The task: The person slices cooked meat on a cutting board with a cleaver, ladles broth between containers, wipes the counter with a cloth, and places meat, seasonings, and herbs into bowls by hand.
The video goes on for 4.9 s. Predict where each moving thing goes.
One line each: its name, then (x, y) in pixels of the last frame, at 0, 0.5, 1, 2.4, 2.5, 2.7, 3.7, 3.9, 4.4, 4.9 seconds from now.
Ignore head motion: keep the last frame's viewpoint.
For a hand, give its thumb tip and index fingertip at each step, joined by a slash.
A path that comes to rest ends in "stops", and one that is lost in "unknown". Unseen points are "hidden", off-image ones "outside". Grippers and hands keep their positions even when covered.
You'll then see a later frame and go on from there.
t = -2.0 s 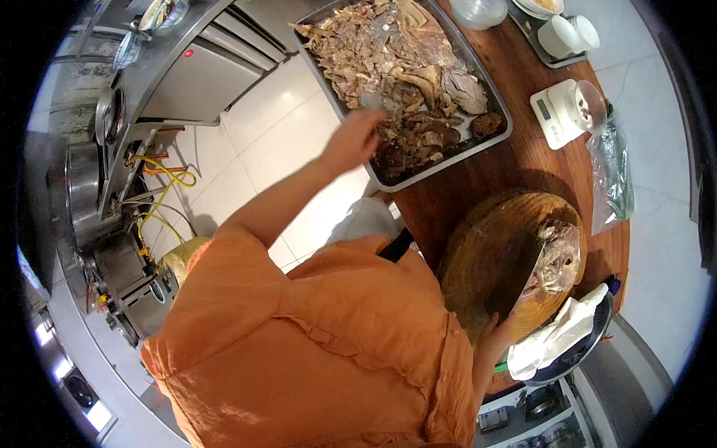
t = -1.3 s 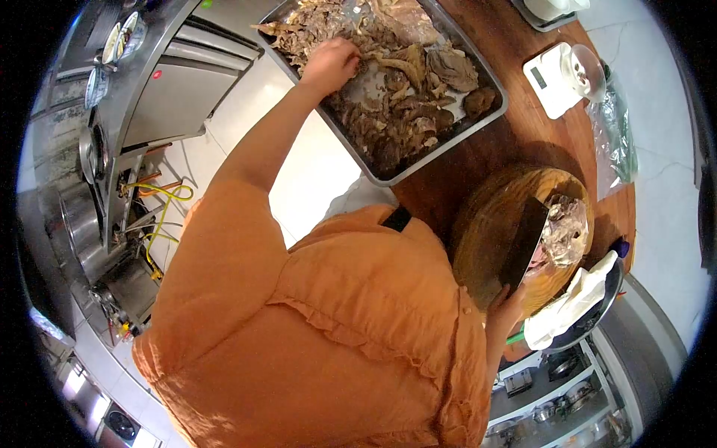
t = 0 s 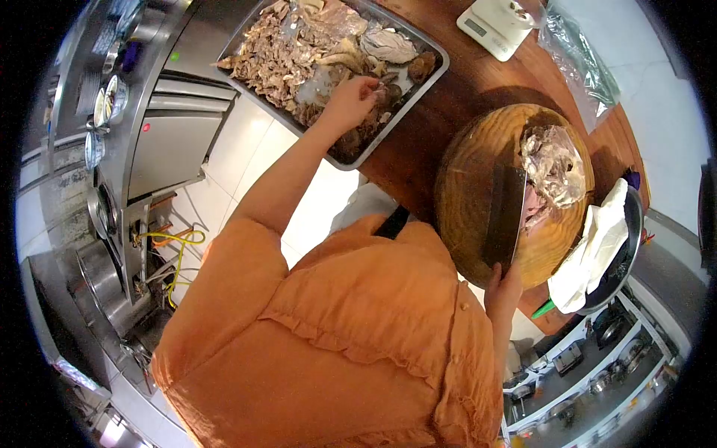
steel cleaver: (506, 218) (506, 218) (503, 206) (495, 227) (494, 219) (491, 193) (508, 199) (508, 202) (507, 200) (506, 196)
flat brown slab of cooked meat: (334, 22) (334, 22) (334, 22) (334, 22) (334, 22) (334, 22) (332, 19) (336, 15) (325, 23) (306, 30)
small chunk of cooked meat: (375, 90) (346, 79) (442, 138) hidden hidden hidden hidden hidden hidden hidden
left hand: (374, 96)/(374, 84) (343, 81)/(346, 71) (434, 137)/(443, 117) (479, 198)/(489, 193) (478, 197)/(489, 192) (476, 198)/(489, 192) (331, 18)/(328, 3) (344, 12)/outside (315, 22)/(319, 4) (283, 27)/(289, 15)
right hand: (500, 265)/(506, 262) (501, 264)/(510, 258) (495, 269)/(496, 264) (495, 288)/(499, 286) (494, 283)/(498, 278) (491, 258)/(495, 253) (501, 249)/(511, 240) (496, 252)/(503, 249) (496, 249)/(503, 242) (495, 247)/(504, 239)

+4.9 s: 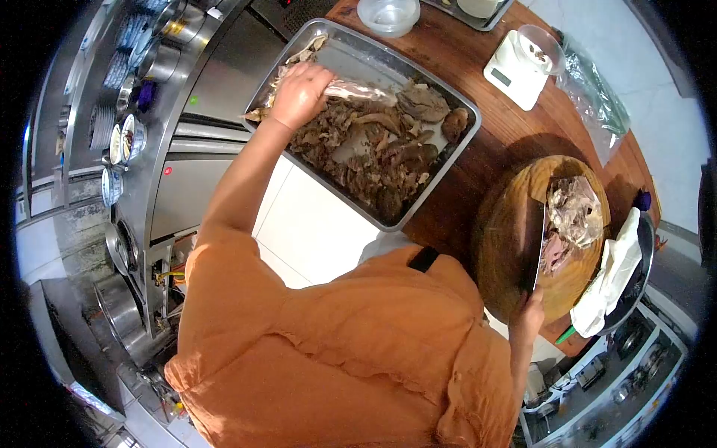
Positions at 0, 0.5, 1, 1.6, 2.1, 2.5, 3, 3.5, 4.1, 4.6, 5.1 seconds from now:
steel cleaver: (534, 246) (549, 263) (545, 273) (532, 289) (533, 292) (535, 287) (543, 282) (542, 282) (539, 283) (522, 287) (536, 292)
flat brown slab of cooked meat: (345, 90) (533, 259) (523, 253) (516, 252) (517, 249) (530, 255) (529, 259) (532, 257) (518, 250) (517, 247) (511, 246)
left hand: (323, 88)/(330, 76) (513, 242)/(533, 232) (499, 236)/(512, 222) (509, 224)/(519, 210) (518, 216)/(526, 203) (524, 233)/(541, 227) (507, 260)/(543, 250) (527, 240)/(535, 227) (500, 233)/(523, 235) (502, 238)/(511, 212) (518, 234)/(513, 206)
right hand: (526, 293)/(534, 285) (537, 308)/(543, 306) (533, 318)/(543, 310) (524, 329)/(530, 325) (526, 334)/(530, 333) (529, 334)/(533, 331) (531, 326)/(535, 325) (530, 323)/(537, 316) (527, 325)/(540, 315) (517, 333)/(522, 327) (528, 335)/(532, 330)

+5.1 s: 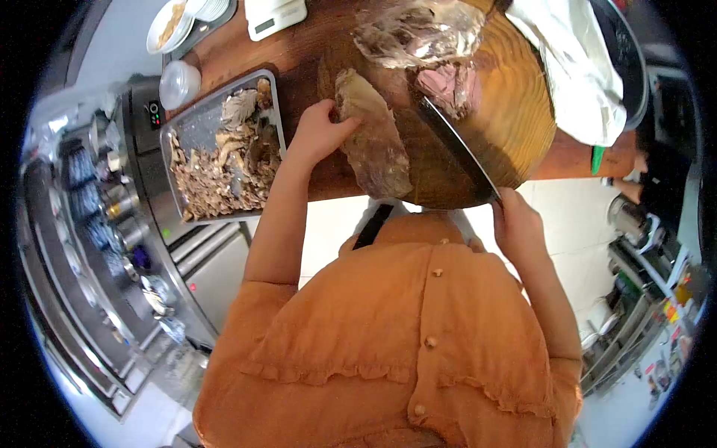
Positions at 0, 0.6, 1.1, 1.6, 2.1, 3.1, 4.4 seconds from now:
steel cleaver: (459, 148) (464, 143) (466, 136) (464, 141) (428, 123) (384, 114) (389, 123)
flat brown slab of cooked meat: (372, 134) (346, 145) (357, 139) (368, 122) (381, 145) (388, 146) (389, 152)
left hand: (357, 121)/(337, 103) (326, 138)/(331, 115) (355, 122)/(352, 98) (376, 161)/(370, 120) (378, 147)/(368, 114) (375, 116)/(373, 92) (379, 124)/(376, 100)
right hand: (498, 205)/(499, 194) (502, 201)/(503, 190) (500, 196)/(504, 191) (498, 198)/(503, 194) (476, 180)/(478, 171) (447, 176)/(447, 164) (458, 179)/(458, 169)

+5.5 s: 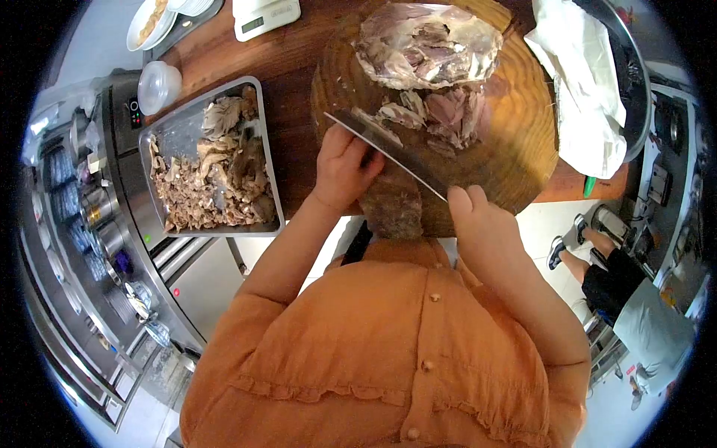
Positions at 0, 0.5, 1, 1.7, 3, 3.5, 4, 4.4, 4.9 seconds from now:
steel cleaver: (389, 151) (343, 95) (396, 159) (465, 176) (415, 166) (426, 168) (402, 156) (401, 163) (397, 163)
tiny pale meat scrap: hidden hidden hidden (382, 113) (372, 111) (332, 76) (312, 145) stops
left hand: (376, 148)/(375, 131) (375, 151)/(373, 135) (375, 149)/(374, 134) (375, 149)/(377, 135) (379, 101)/(366, 97) (334, 72)/(326, 74) (293, 155)/(300, 134) (373, 153)/(373, 132) (373, 153)/(373, 131)
right hand: (468, 223)/(461, 200) (418, 155)/(417, 145) (473, 231)/(464, 205) (510, 254)/(508, 230) (476, 234)/(477, 218) (492, 232)/(490, 218) (473, 227)/(471, 205) (467, 228)/(469, 216) (464, 224)/(464, 213)

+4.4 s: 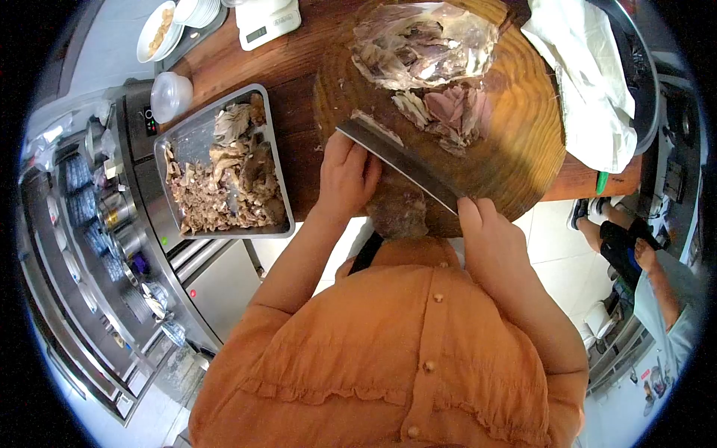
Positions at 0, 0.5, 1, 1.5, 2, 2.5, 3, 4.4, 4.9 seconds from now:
steel cleaver: (399, 162) (396, 162) (358, 136) (410, 131) (398, 158) (370, 128) (530, 147) (504, 200) (423, 191)
flat brown slab of cooked meat: (392, 188) (391, 191) (390, 189) (390, 184) (391, 184) (390, 184) (387, 182) (232, 180) (232, 180)
pile of pink meat slices: (448, 115) (448, 115) (448, 115) (448, 115) (448, 115) (448, 115) (448, 115) (402, 145) (416, 144)
left hand: (373, 154)/(371, 133) (374, 154)/(371, 132) (369, 151)/(367, 133) (372, 155)/(370, 135) (369, 152)/(368, 134) (359, 163)/(341, 145) (377, 210)/(359, 200) (399, 189)/(371, 123) (426, 186)/(416, 144)
right hand: (468, 226)/(469, 214) (465, 223)/(464, 211) (428, 184)/(430, 175) (480, 198)/(477, 183) (476, 218)/(472, 202) (451, 187)/(444, 167) (545, 212)/(553, 204) (489, 256)/(498, 254) (416, 240)/(425, 223)

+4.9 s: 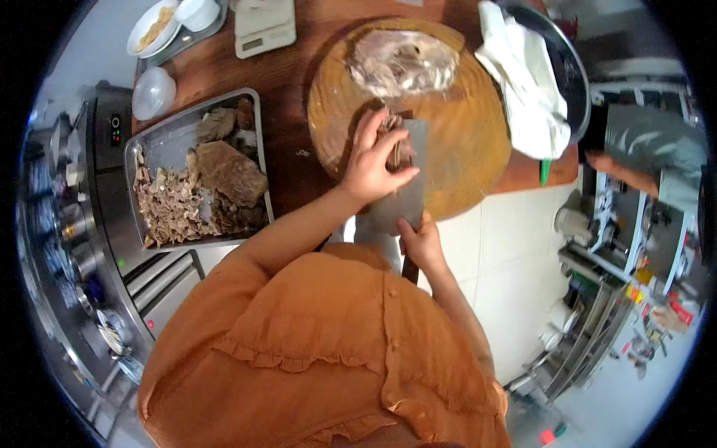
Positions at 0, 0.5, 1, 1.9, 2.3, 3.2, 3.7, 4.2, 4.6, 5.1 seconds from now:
steel cleaver: (401, 181) (307, 45) outside (416, 140) (399, 142) (389, 137) stops
pile of pink meat slices: (393, 143) (291, 13) outside (256, 6) stops
left hand: (410, 170)/(404, 133) (301, 14)/outside outside (210, 109)/(204, 96) (275, 96)/(273, 80) (261, 159)/(257, 139) (284, 144)/(282, 123) (273, 88)/(268, 67) (285, 49)/(279, 33) (343, 62)/(332, 52)
right hand: (399, 223)/(405, 210) (316, 73)/(319, 65) outside (464, 192)/(459, 177) (446, 190)/(444, 170) (427, 184)/(421, 162) (428, 182)/(422, 161) (427, 181)/(421, 160) (430, 181)/(425, 161) (442, 185)/(436, 159)

